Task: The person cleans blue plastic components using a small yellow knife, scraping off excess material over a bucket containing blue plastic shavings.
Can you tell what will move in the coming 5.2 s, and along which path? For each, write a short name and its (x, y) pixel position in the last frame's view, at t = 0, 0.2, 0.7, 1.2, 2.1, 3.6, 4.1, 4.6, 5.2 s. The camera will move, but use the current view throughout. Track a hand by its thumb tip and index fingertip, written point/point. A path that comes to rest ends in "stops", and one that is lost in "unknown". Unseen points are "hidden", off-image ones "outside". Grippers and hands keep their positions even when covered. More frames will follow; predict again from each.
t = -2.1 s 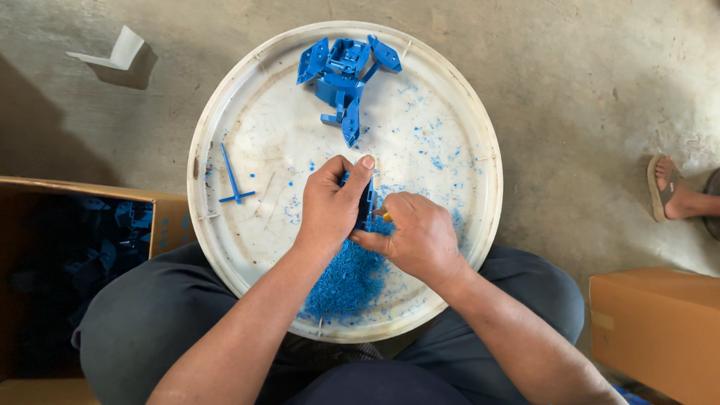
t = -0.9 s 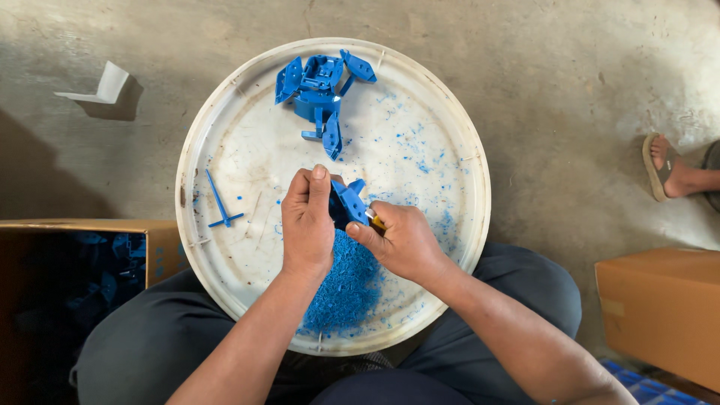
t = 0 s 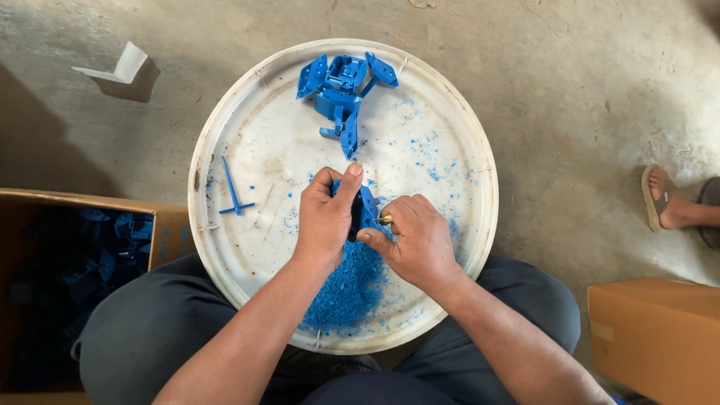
blue plastic housing component: (362, 210) (362, 211) (363, 211) (363, 211) (361, 211) (362, 210) (359, 208) (365, 209) (326, 187)
small yellow utility knife: (386, 219) (388, 220) (386, 219) (388, 219) (384, 231) (387, 224) (385, 236) (379, 204) (384, 215)
left hand: (355, 168)/(351, 192) (354, 167)/(351, 193) (356, 168)/(352, 194) (356, 167)/(352, 194) (367, 169)/(354, 192) (345, 163)/(351, 194) (338, 161)/(345, 194) (374, 190)/(354, 184) (309, 161)/(318, 166)
right hand: (356, 240)/(388, 226) (357, 241)/(389, 226) (359, 240)/(391, 225) (357, 239)/(390, 224) (356, 239)/(391, 239) (359, 241)/(386, 225) (359, 245)/(385, 247) (368, 213)/(366, 216) (382, 228)/(371, 220)

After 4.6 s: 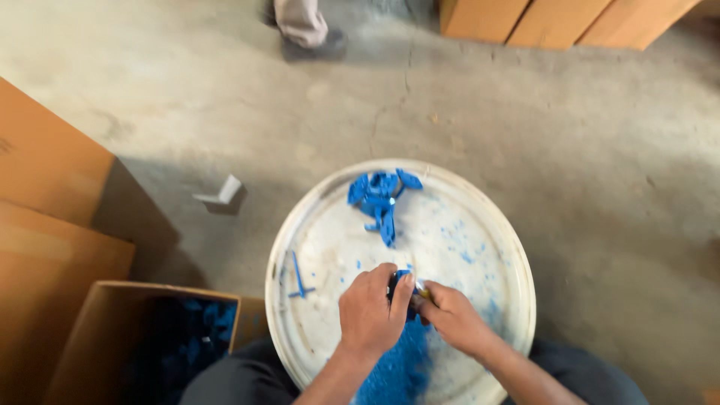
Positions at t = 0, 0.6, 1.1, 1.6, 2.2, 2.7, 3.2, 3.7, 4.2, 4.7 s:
blue plastic housing component: (407, 295) (375, 278) (383, 290) (391, 295) (389, 291) (389, 290) (383, 288) (390, 273) (382, 287) (386, 289)
small yellow utility knife: (423, 291) (427, 300) (408, 316) (400, 315) (397, 321) (403, 304) (403, 304) (416, 291) (404, 302) (404, 304)
left hand: (411, 278)/(397, 274) (361, 259)/(368, 262) (377, 275)/(371, 273) (385, 280)/(382, 278) (383, 277)/(377, 274) (382, 274)/(378, 274) (376, 273)/(374, 272) (385, 265)/(381, 250) (375, 270)/(374, 274) (379, 272)/(375, 277)
right hand: (414, 300)/(414, 303) (427, 313)/(417, 306) (413, 329)/(403, 329) (398, 322)/(395, 322) (402, 332)/(395, 318) (405, 325)/(402, 305) (406, 318)/(405, 307) (415, 309)/(404, 301) (405, 315)/(403, 311) (406, 314)/(402, 302)

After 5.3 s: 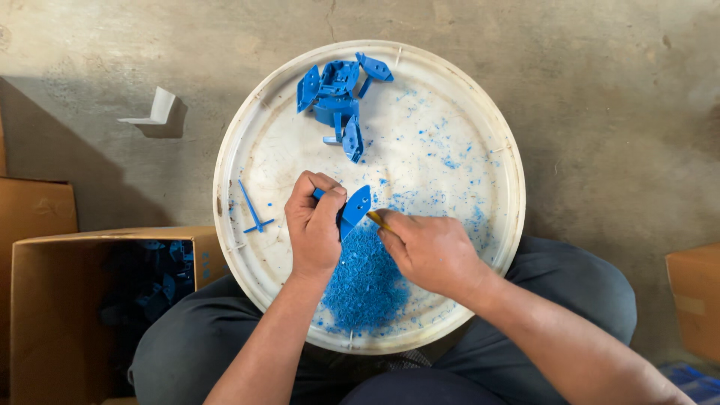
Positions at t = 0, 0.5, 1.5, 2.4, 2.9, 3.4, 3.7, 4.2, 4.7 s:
blue plastic housing component: (352, 209) (349, 215) (376, 227) (366, 223) (369, 221) (364, 220) (367, 221) (366, 219) (364, 213)
small yellow utility knife: (377, 218) (388, 227) (423, 168) (390, 232) (390, 221) (389, 230) (389, 218) (389, 220) (389, 209)
left hand: (339, 191)/(336, 197) (339, 196)/(329, 200) (385, 213)/(377, 196) (387, 258)/(383, 213) (401, 247)/(387, 207) (396, 252)/(386, 212) (404, 241)/(385, 205) (405, 239)/(384, 205) (405, 225)/(369, 192)
right hand: (381, 237)/(376, 221) (391, 241)/(398, 239) (423, 185)/(409, 174) (394, 242)/(395, 228) (397, 232)/(397, 218) (396, 240)/(397, 224) (404, 231)/(397, 213) (402, 234)/(400, 216) (406, 223)/(395, 203)

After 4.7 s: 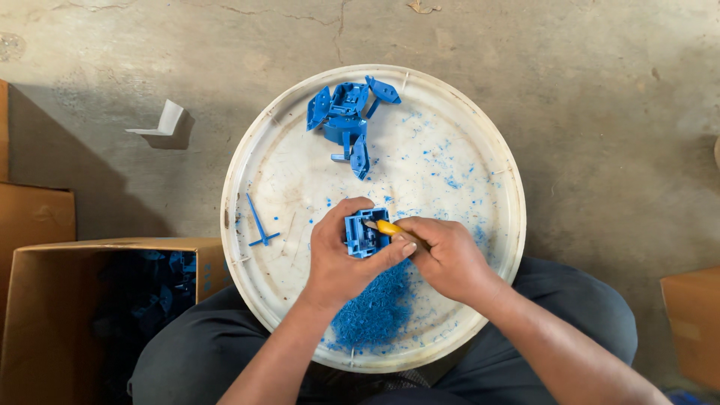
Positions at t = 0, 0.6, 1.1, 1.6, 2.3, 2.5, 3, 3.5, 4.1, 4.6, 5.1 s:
left hand: (406, 244)/(372, 211) (397, 261)/(380, 218) (400, 258)/(379, 218) (387, 246)/(373, 213) (383, 248)/(379, 217) (381, 248)/(381, 219) (396, 248)/(376, 216) (403, 246)/(372, 211) (401, 244)/(376, 213) stops
right hand: (406, 243)/(395, 223) (399, 251)/(395, 237) (399, 248)/(397, 234) (405, 237)/(402, 235) (399, 237)/(411, 244) (397, 238)/(409, 246) (399, 239)/(389, 214) (405, 232)/(403, 242) (405, 243)/(399, 241) (403, 236)/(396, 221) (406, 236)/(398, 223)

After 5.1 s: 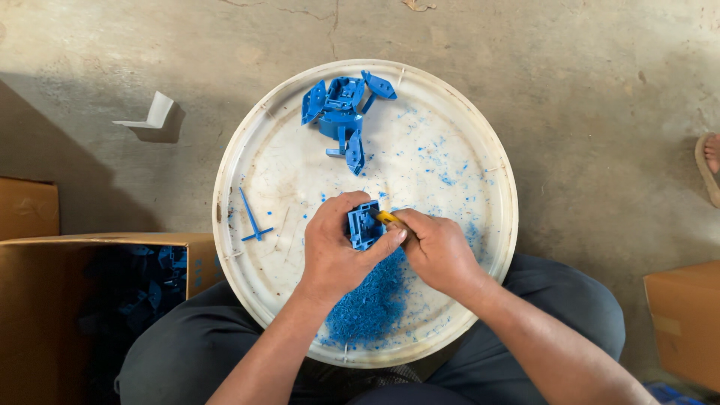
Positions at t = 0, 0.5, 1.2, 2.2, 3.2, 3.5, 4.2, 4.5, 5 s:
small yellow utility knife: (388, 218) (389, 222) (388, 224) (386, 226) (392, 239) (390, 243) (387, 231) (388, 236) (388, 245)
left hand: (400, 234)/(366, 202) (401, 238)/(369, 202) (401, 238)/(371, 205) (397, 238)/(371, 205) (385, 256)/(379, 217) (387, 266)/(382, 222) (390, 250)/(375, 213) (389, 258)/(378, 214) (386, 263)/(382, 222)
right hand: (402, 230)/(394, 217) (406, 231)/(391, 210) (405, 232)/(393, 213) (405, 235)/(393, 219) (394, 250)/(393, 230) (394, 253)/(395, 232) (399, 240)/(393, 224) (398, 243)/(393, 234) (392, 254)/(392, 242)

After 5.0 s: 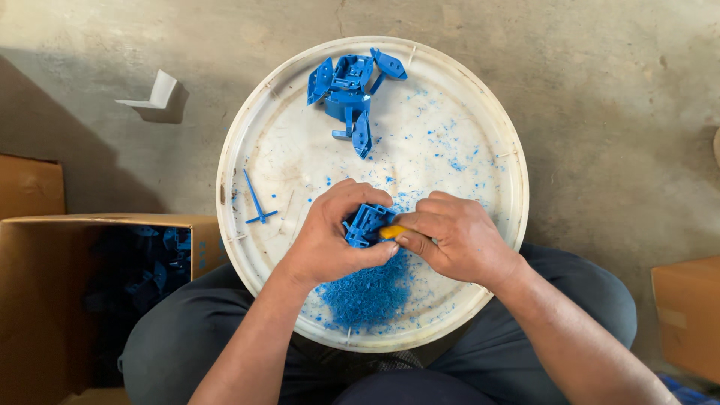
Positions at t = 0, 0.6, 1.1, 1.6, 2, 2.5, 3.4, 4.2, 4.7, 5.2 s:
blue plastic housing component: (368, 225) (366, 221) (364, 212) (365, 214) (369, 216) (369, 220) (371, 228) (381, 240) (393, 256) (435, 286)
small yellow utility knife: (393, 232) (393, 226) (393, 218) (395, 217) (393, 216) (392, 223) (389, 228) (401, 232) (415, 251) (462, 228)
left hand: (390, 250)/(387, 208) (394, 248)/(385, 204) (401, 231)/(378, 191) (402, 235)/(378, 193) (405, 238)/(377, 191) (402, 242)/(380, 197) (399, 250)/(385, 206) (408, 263)/(397, 218) (420, 284)/(412, 236) (464, 302)/(452, 263)
right hand: (397, 241)/(396, 230) (398, 237)/(398, 217) (406, 230)/(395, 207) (404, 223)/(398, 210) (403, 225)/(400, 213) (398, 229)/(402, 228) (398, 229)/(411, 237) (407, 239)/(411, 230) (423, 264)/(424, 250) (434, 255)/(431, 236)

